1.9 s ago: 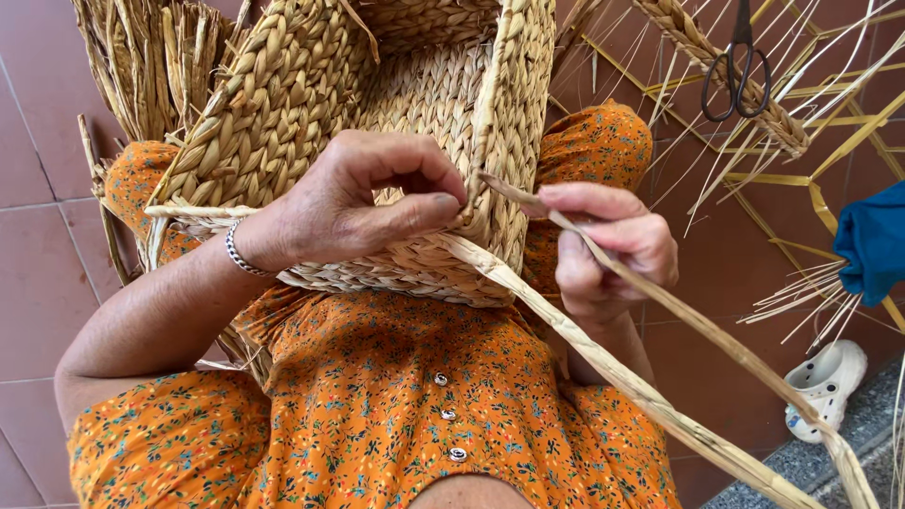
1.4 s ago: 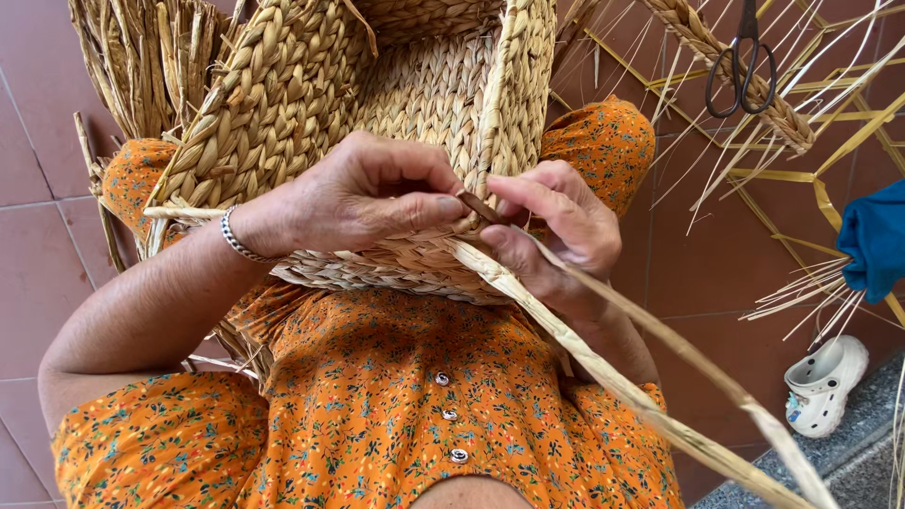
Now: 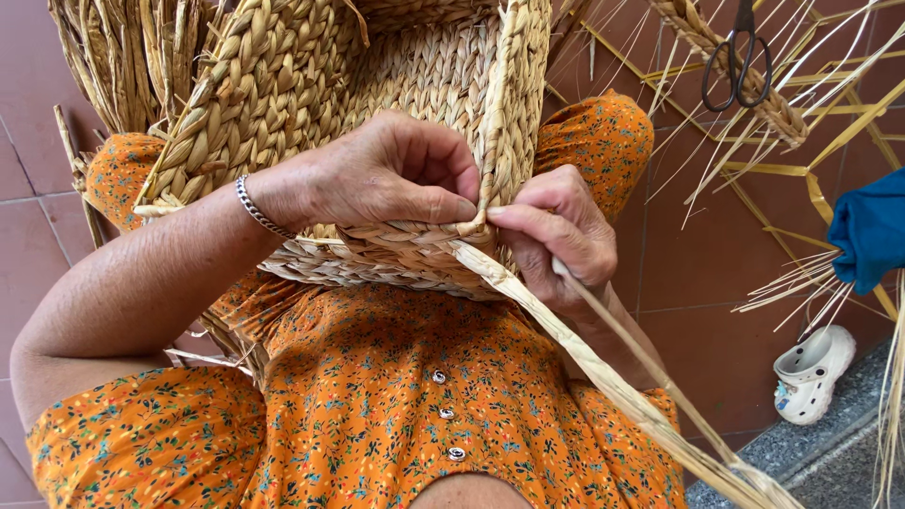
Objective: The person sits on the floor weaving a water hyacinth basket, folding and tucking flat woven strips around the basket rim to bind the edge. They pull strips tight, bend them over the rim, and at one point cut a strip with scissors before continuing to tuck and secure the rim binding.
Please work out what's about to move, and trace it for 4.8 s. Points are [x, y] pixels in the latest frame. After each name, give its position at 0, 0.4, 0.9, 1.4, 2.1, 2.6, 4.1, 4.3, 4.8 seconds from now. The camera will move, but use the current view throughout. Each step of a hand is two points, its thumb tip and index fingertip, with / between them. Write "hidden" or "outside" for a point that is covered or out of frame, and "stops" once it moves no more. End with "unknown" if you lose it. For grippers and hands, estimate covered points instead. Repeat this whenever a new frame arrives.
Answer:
long pale hyacinth strip: [700, 424] [608, 422] [743, 421] [746, 422] [732, 432] [749, 427] [745, 416] [734, 394] [775, 404]
left hand: [465, 213]/[470, 209] [458, 223]/[469, 219] [468, 210]/[472, 208] [472, 208]/[476, 207] [450, 232]/[464, 227] [455, 229]/[471, 221] [464, 227]/[476, 218] [468, 216]/[472, 212] [471, 209]/[478, 206]
right hand: [499, 222]/[501, 213] [476, 228]/[487, 218] [497, 221]/[505, 210] [537, 206]/[537, 198] [515, 231]/[518, 227] [509, 219]/[515, 216] [507, 225]/[506, 218] [506, 218]/[507, 212] [501, 214]/[513, 210]

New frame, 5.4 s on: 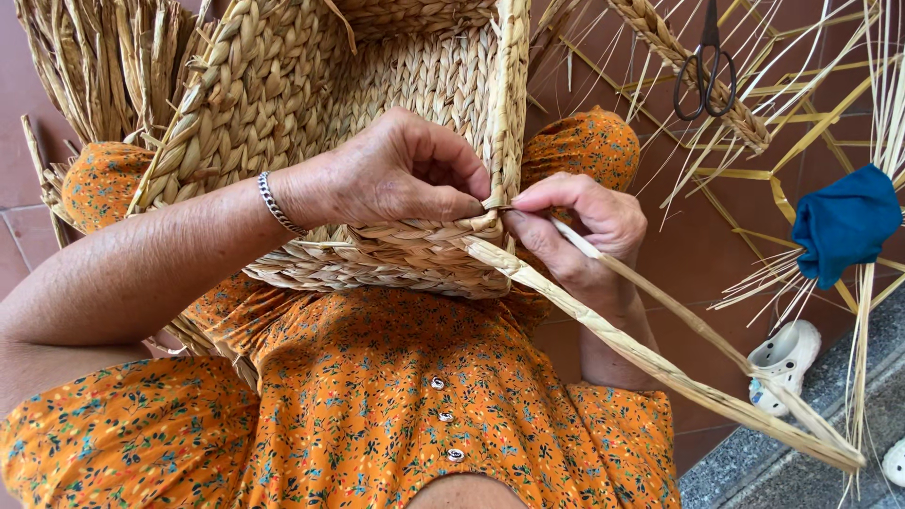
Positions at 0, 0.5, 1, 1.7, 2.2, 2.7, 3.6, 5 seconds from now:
woven water hyacinth basket: [351, 110] [360, 129] [346, 116] [394, 113] [373, 88] outside outside outside
long pale hyacinth strip: [756, 375] [661, 239] [390, 161] [206, 86] [258, 66] outside [320, 24] [332, 27]
left hand: [470, 206]/[479, 204] [291, 103]/[280, 110] [315, 57]/[311, 24] [382, 115]/[375, 114] [464, 165]/[448, 145] [465, 93]/[432, 79] [339, 80]/[343, 75] [356, 80]/[354, 86]
right hand: [512, 213]/[520, 201] [532, 261]/[538, 230] [535, 280]/[528, 224] [484, 180]/[491, 164] [453, 227]/[514, 112] [439, 142]/[512, 17] [409, 114]/[383, 38] [373, 82]/[395, 32]

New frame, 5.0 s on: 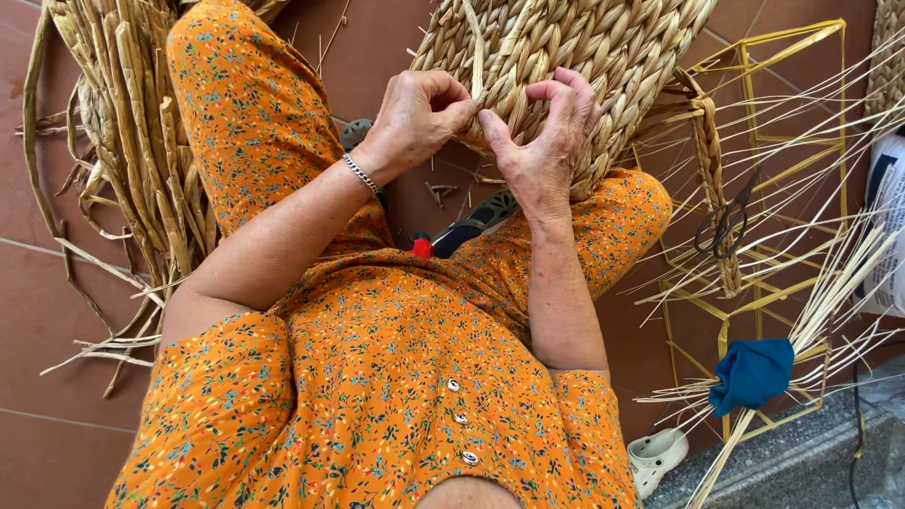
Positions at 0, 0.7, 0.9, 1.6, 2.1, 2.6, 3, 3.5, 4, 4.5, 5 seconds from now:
woven water hyacinth basket: [559, 57] [575, 64] [569, 68] [557, 61] [561, 62] [583, 82] [609, 64] [526, 40] [516, 47] [494, 34] [494, 34]
long pale hyacinth strip: [477, 49] [487, 47] [479, 48] [468, 35] [484, 21] outside outside [498, 47] [490, 71] [488, 94] [502, 95]
black metal scissors: [730, 219] [730, 219] [730, 219] [730, 219] [730, 219] [730, 219] [730, 219] [725, 220] [714, 224] [645, 211] [535, 184]
left hand: [471, 104]/[462, 106] [474, 112]/[474, 117] [476, 118]/[476, 120] [484, 91]/[477, 106] [488, 70]/[479, 82] [480, 71]/[468, 87] [540, 31]/[508, 29] [503, 158]/[487, 125] [496, 134]/[489, 116] [496, 113]/[494, 113] [510, 121]/[509, 119]
right hand: [487, 117]/[535, 93] [488, 122]/[510, 114] [493, 126]/[501, 118] [497, 127]/[500, 126] [491, 127]/[493, 125] [565, 142]/[603, 128] [576, 130]/[592, 108] [703, 214]/[710, 206] [696, 248]/[725, 229] [623, 213]/[640, 180] [521, 222]/[540, 163]

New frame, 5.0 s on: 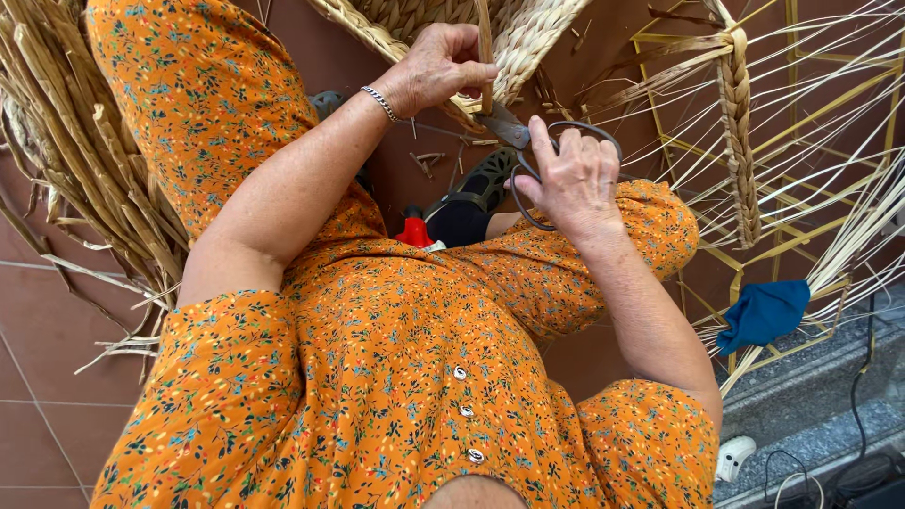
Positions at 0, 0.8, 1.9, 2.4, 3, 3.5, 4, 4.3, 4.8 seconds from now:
woven water hyacinth basket: [452, 21] [452, 21] [452, 21] [452, 21] [417, 12] outside [599, 110] [655, 155] [650, 217]
black metal scissors: [530, 146] [600, 133] [507, 51] [537, 52] [748, 102] [776, 156] [783, 172] [764, 183] [764, 183]
right hand: [517, 186]/[535, 118] [572, 148]/[600, 111] [484, 73]/[515, 20] [511, 59]/[534, 15] [703, 116]/[776, 83] [759, 173]/[785, 147] [731, 154]/[741, 146] [620, 187]/[702, 127] [631, 216]/[620, 208]

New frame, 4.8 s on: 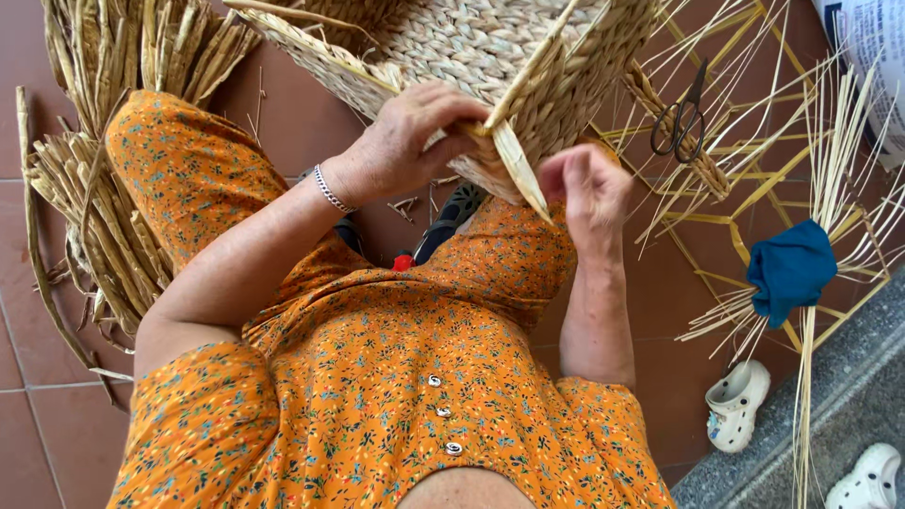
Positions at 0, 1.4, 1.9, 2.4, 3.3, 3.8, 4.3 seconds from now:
woven water hyacinth basket: [474, 57] [457, 43] [454, 37] [453, 38] [506, 3] outside outside
short wide hyacinth strip: [520, 170] [488, 137] [444, 91] [539, 53] [564, 37] [537, 13] [541, 19]
left hand: [470, 143]/[482, 109] [463, 171]/[471, 143] [456, 104]/[454, 40] [507, 69]/[507, 58] [528, 46]/[552, 10] [511, 4]/outside [513, 25]/outside
right hand: [555, 156]/[551, 160] [495, 136]/[488, 107] [454, 168]/[516, 93] [564, 99]/[619, 28] [584, 72]/[614, 25] [557, 56]/[592, 8] [542, 62]/outside

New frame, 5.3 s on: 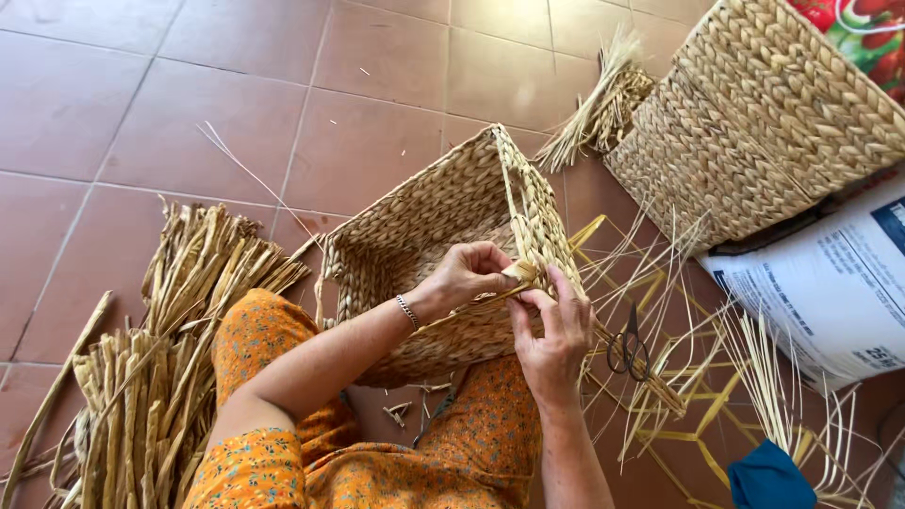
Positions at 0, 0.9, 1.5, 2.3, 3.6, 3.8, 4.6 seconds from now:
woven water hyacinth basket: [445, 247] [458, 278] [459, 281] [459, 280] [451, 274] [452, 273] [471, 289]
short wide hyacinth strip: [519, 271] [536, 338] [540, 336] [509, 287] [514, 299] [516, 303] hidden
left hand: [512, 279]/[514, 267] [509, 317]/[506, 308] [514, 323]/[502, 318] [507, 292]/[509, 266] [508, 298]/[510, 283] [503, 309]/[510, 297] [496, 333]/[495, 316]
right hand: [512, 300]/[529, 295] [545, 364]/[553, 365] [554, 350]/[552, 379] [512, 317]/[541, 304] [508, 313]/[525, 310] [514, 313]/[523, 313] [557, 363]/[585, 347]

